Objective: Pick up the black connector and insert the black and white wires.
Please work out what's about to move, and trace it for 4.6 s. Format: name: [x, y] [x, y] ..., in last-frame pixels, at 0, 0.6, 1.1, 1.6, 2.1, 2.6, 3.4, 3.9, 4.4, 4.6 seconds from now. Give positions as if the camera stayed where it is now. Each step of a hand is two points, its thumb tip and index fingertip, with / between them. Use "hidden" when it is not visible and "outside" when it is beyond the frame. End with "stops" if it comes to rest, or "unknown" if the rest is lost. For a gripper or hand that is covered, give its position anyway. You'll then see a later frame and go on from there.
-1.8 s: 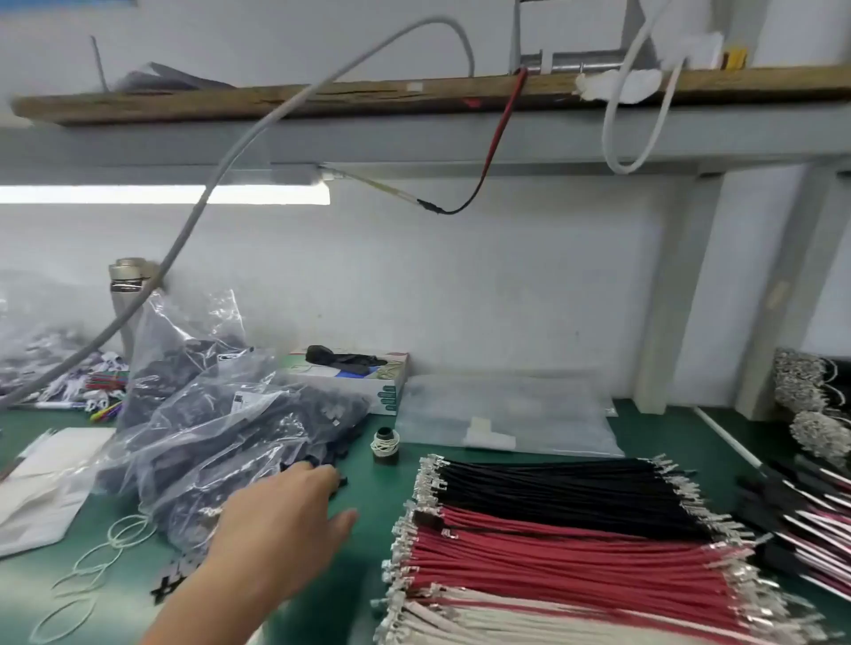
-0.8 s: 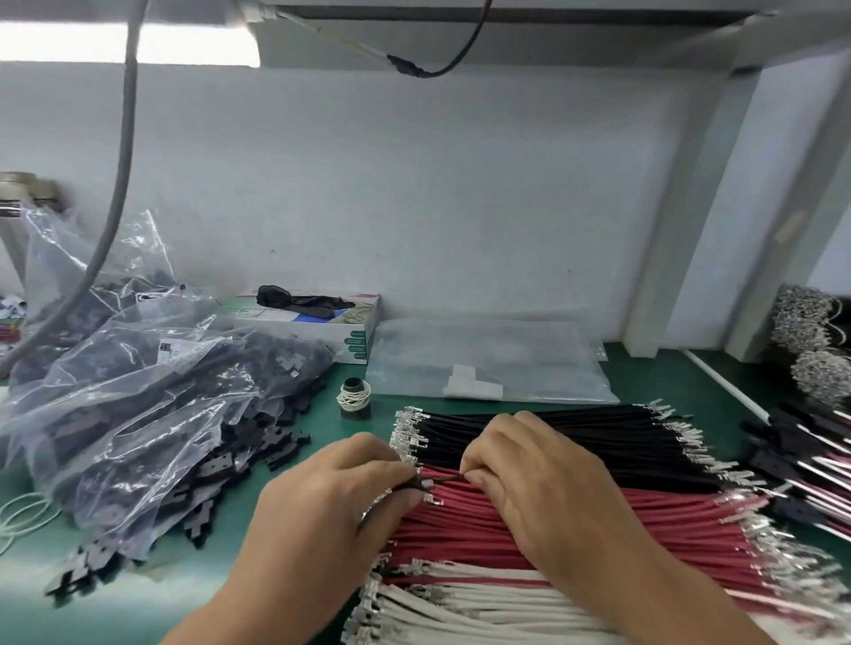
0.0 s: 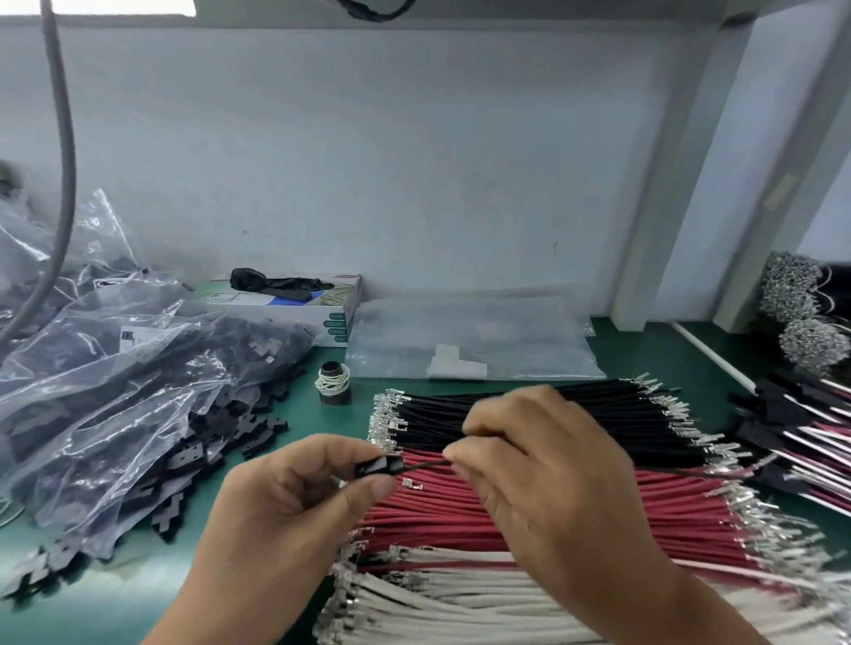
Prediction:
black plastic connector: [379, 467] [350, 444] [367, 459] [365, 458] [368, 477] [374, 490] [359, 462] [357, 463] [359, 466] [361, 469]
black wire: [428, 464] [490, 417] hidden hidden hidden hidden hidden hidden hidden hidden
red wire: hidden [435, 489] [436, 463] [435, 456] [434, 484] [432, 488] [547, 472] [541, 475] [653, 487] [655, 490]
white wire: hidden hidden hidden hidden hidden hidden [664, 571] [631, 565] [668, 550] [669, 546]
left hand: [411, 499]/[388, 467] [362, 470]/[352, 441] [374, 487]/[370, 450] [380, 489]/[366, 453] [374, 511]/[380, 469] [386, 524]/[385, 483] [371, 485]/[366, 458] [368, 487]/[364, 455] [370, 498]/[370, 459] [381, 498]/[373, 460]
right hand: [464, 440]/[466, 440] [444, 499]/[444, 504] [464, 457]/[453, 464] [472, 444]/[453, 443] [456, 474]/[441, 477] [442, 476]/[431, 479] [403, 595]/[419, 564] [409, 560]/[403, 542] [457, 464]/[456, 481] [465, 467]/[462, 481]

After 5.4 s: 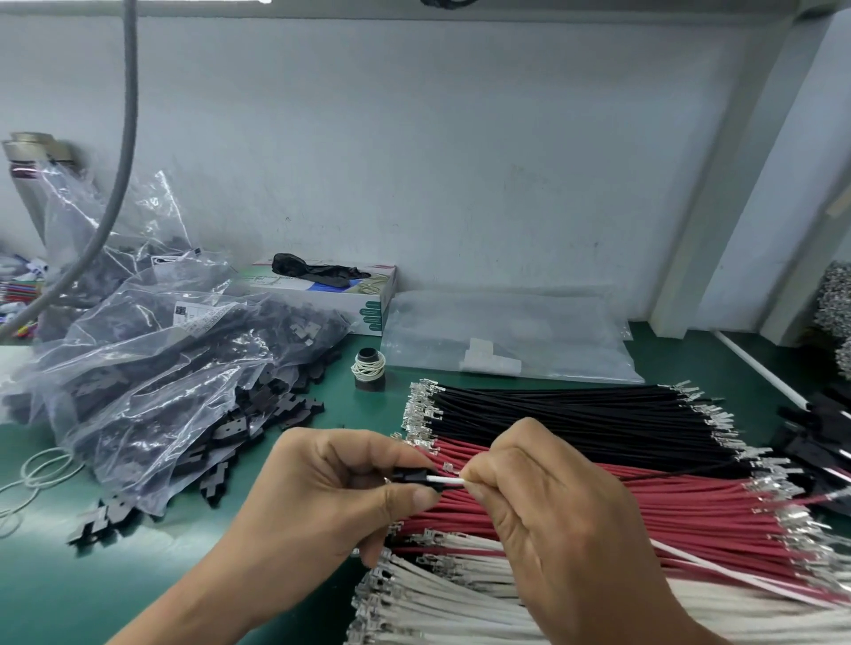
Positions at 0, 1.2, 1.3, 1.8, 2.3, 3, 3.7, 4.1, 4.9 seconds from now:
black plastic connector: [411, 477] outside outside hidden hidden hidden hidden hidden hidden
black wire: [678, 472] outside outside hidden hidden hidden hidden hidden hidden
red wire: [665, 499] outside outside hidden hidden hidden hidden hidden hidden
white wire: [672, 551] outside outside hidden hidden hidden hidden hidden hidden
black plastic connector: hidden [330, 445] [330, 445] [340, 443] [341, 404] [383, 426] [398, 451] [401, 459] [408, 461]
black wire: hidden hidden hidden hidden [461, 393] [460, 418] [456, 454] [456, 462] [648, 486]
left hand: [431, 508]/[431, 474] [325, 459]/[322, 424] [325, 453]/[324, 423] [343, 421]/[348, 407] [356, 419]/[356, 389] [395, 460]/[389, 419] [410, 485]/[412, 446] [414, 497]/[419, 455] [414, 496]/[422, 457]
right hand: [477, 461]/[478, 483] outside outside [779, 377]/[761, 368] [472, 391]/[466, 389] [494, 415]/[491, 415] [483, 446]/[472, 443] [478, 449]/[469, 456] [471, 451]/[462, 453]

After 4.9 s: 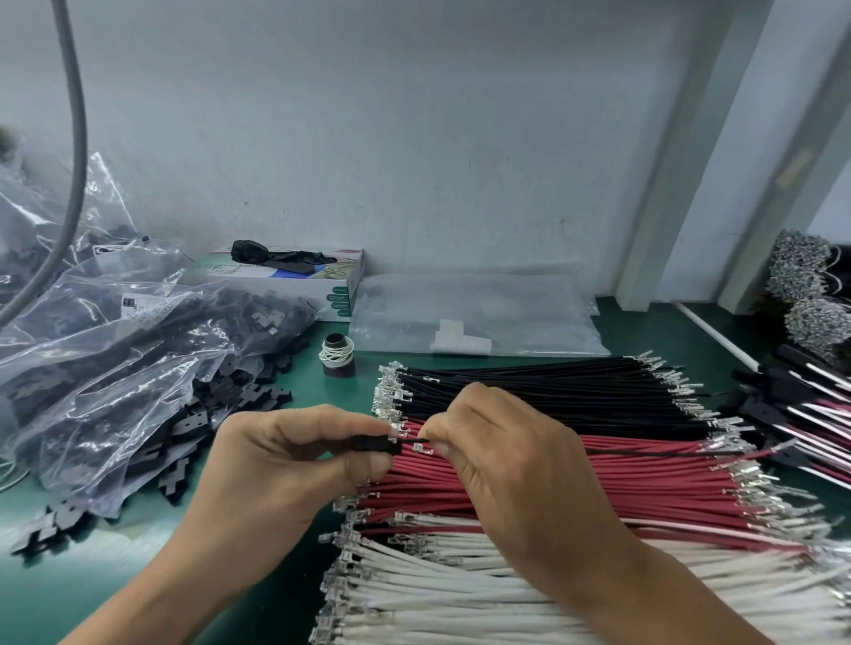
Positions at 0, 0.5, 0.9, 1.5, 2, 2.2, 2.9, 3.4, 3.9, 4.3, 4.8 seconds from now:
black plastic connector: [375, 444] [378, 450] [381, 449] [360, 417] [380, 424] [374, 425] [384, 420] [379, 444] [371, 431] [372, 439] [373, 438]
black wire: [612, 452] [604, 454] [613, 452] [602, 433] [603, 440] [604, 443] [606, 453] [624, 456] [427, 437] [587, 450] [589, 450]
red wire: hidden hidden hidden [439, 449] [421, 423] [412, 429] [415, 429] [420, 449] [434, 428] [567, 440] [575, 441]
left hand: [383, 478]/[390, 438] [393, 479]/[396, 436] [395, 474]/[397, 432] [368, 433]/[368, 391] [370, 422]/[378, 416] [359, 418]/[375, 420] [414, 452]/[394, 398] [394, 474]/[405, 442] [400, 446]/[393, 431] [392, 458]/[396, 437] [394, 459]/[396, 435]
right hand: [440, 430]/[431, 432] [431, 432]/[431, 439] [427, 425]/[432, 436] [445, 459]/[452, 466] [444, 412]/[433, 411] [448, 425]/[431, 415] [428, 421]/[420, 419] [433, 439]/[443, 446] [448, 458]/[462, 461] [429, 516]/[433, 512] [430, 502]/[441, 495]

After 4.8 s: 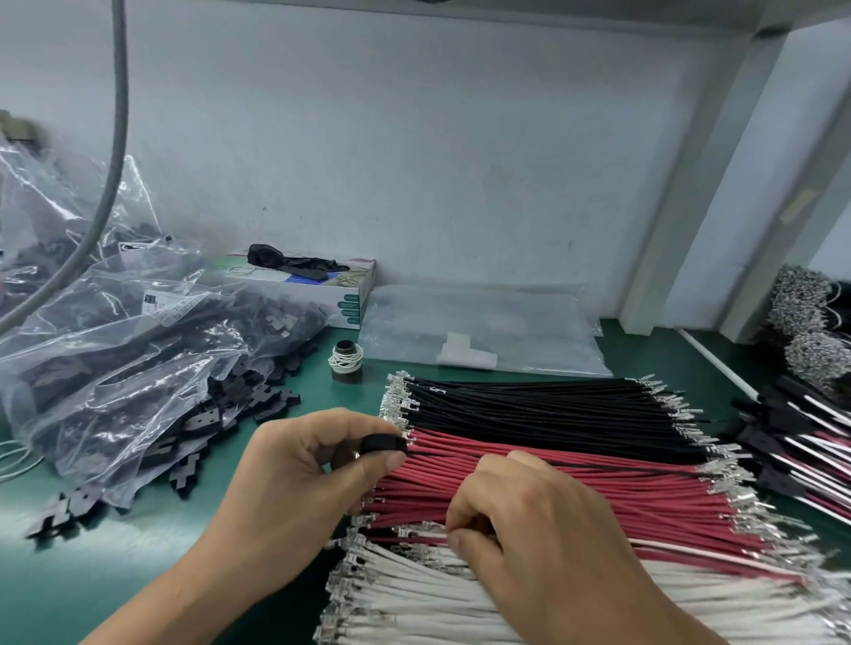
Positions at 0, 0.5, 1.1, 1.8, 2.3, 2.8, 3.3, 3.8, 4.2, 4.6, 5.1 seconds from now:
black plastic connector: [383, 444] [384, 445] [381, 441] [378, 436] [380, 442] [379, 446] [373, 433] [365, 422] [365, 420] [367, 425] [368, 426]
black wire: [592, 467] [592, 466] [609, 467] [482, 451] [535, 458] [558, 473] hidden hidden hidden hidden hidden
red wire: [578, 457] [579, 458] [589, 459] [496, 447] [535, 453] [557, 456] [439, 441] [528, 456] [538, 453] stops
white wire: [652, 545] [652, 545] [453, 478] [470, 504] [536, 380] [623, 375] [527, 487] [539, 522] [579, 460] [652, 415] [614, 347]
left hand: [402, 466]/[406, 443] [401, 466]/[406, 442] [396, 462]/[402, 437] [394, 456]/[398, 430] [397, 459]/[401, 434] [395, 460]/[404, 444] [393, 452]/[396, 425] [387, 440]/[385, 420] stops
right hand: [434, 510]/[445, 504] [440, 513]/[437, 501] [466, 476]/[474, 485] [470, 506]/[469, 477] [540, 406]/[532, 384] [595, 290]/[579, 276] [466, 442]/[460, 431] [528, 531]/[524, 526] [585, 490]/[581, 479] [650, 416]/[631, 386] [626, 373]/[603, 346]

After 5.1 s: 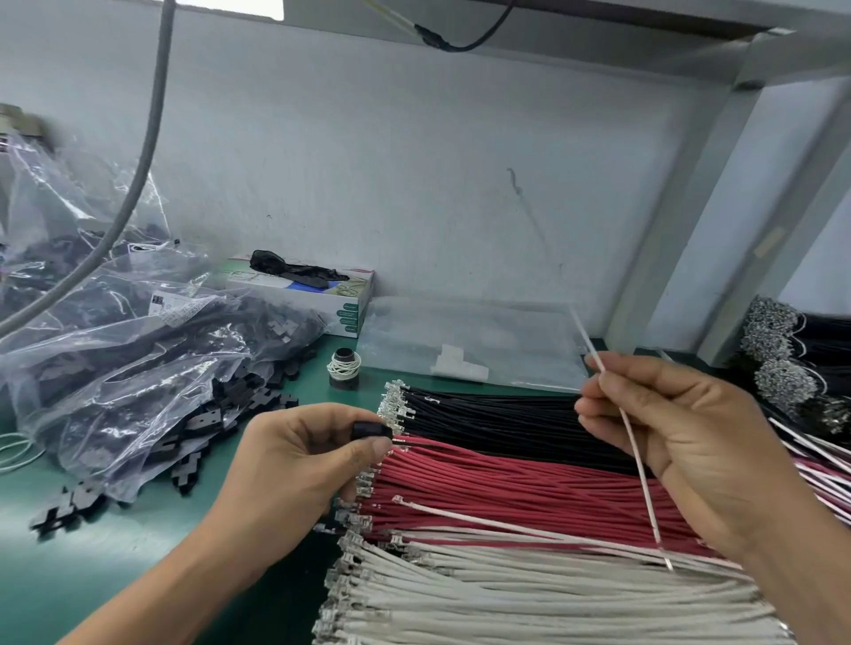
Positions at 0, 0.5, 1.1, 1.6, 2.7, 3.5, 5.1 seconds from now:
black plastic connector: [371, 431] [371, 432] [370, 430] [372, 429] [383, 455] [387, 465] [730, 294]
black wire: hidden hidden hidden hidden [614, 482] [605, 484] outside
red wire: [532, 463] [534, 464] hidden hidden hidden hidden outside
white wire: [600, 366] [685, 282] [543, 461] [471, 451] [441, 476] [598, 517] outside
left hand: [390, 446]/[388, 430] [390, 448]/[389, 432] [394, 457]/[393, 423] [395, 465]/[390, 434] [401, 485]/[402, 456] [409, 484]/[406, 462] unknown
right hand: [610, 390]/[591, 364] [679, 290]/[673, 283] [555, 468]/[558, 462] [494, 459]/[481, 465] [455, 477]/[452, 496] [439, 457]/[439, 481] outside/[849, 346]

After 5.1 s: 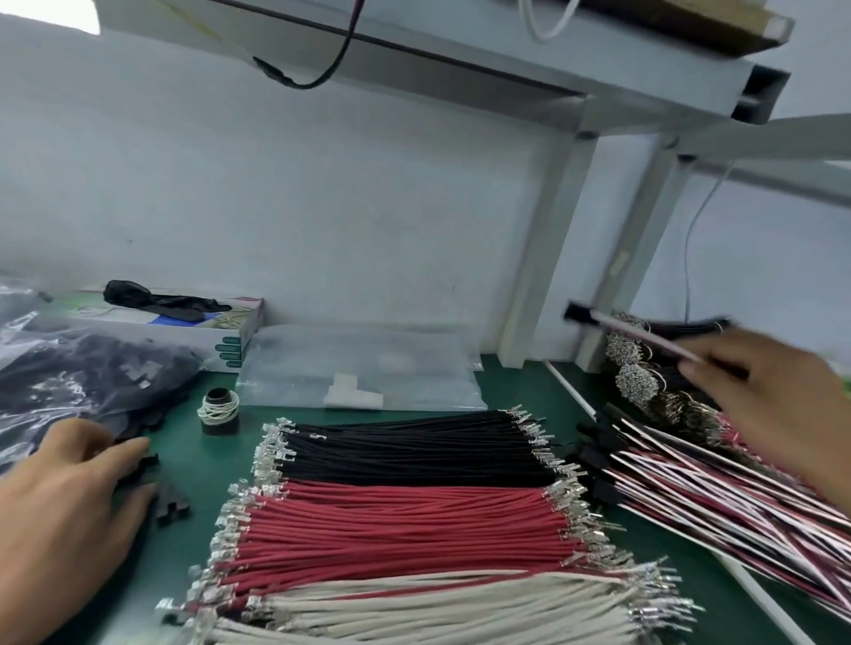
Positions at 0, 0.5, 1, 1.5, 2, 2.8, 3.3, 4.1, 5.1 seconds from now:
black plastic connector: [580, 314] [622, 392] hidden hidden hidden hidden hidden hidden hidden
black wire: [705, 359] [706, 435] hidden hidden hidden hidden hidden hidden hidden
red wire: [691, 350] [700, 427] hidden hidden hidden hidden hidden hidden hidden
white wire: [678, 348] [707, 430] hidden hidden hidden hidden hidden hidden hidden
black plastic connector: hidden hidden [146, 449] [170, 459] [195, 458] [250, 502] [255, 518] [251, 516] [252, 509]
black wire: hidden hidden hidden [340, 436] [372, 290] [488, 497] [477, 505] [474, 515] [469, 523]
right hand: [683, 360]/[664, 355] [731, 455]/[706, 438] [549, 415]/[528, 403] [350, 428]/[350, 434] [390, 293]/[379, 296] [342, 474]/[336, 471] [327, 488]/[320, 493] [327, 496]/[319, 499] [312, 495]/[309, 508]

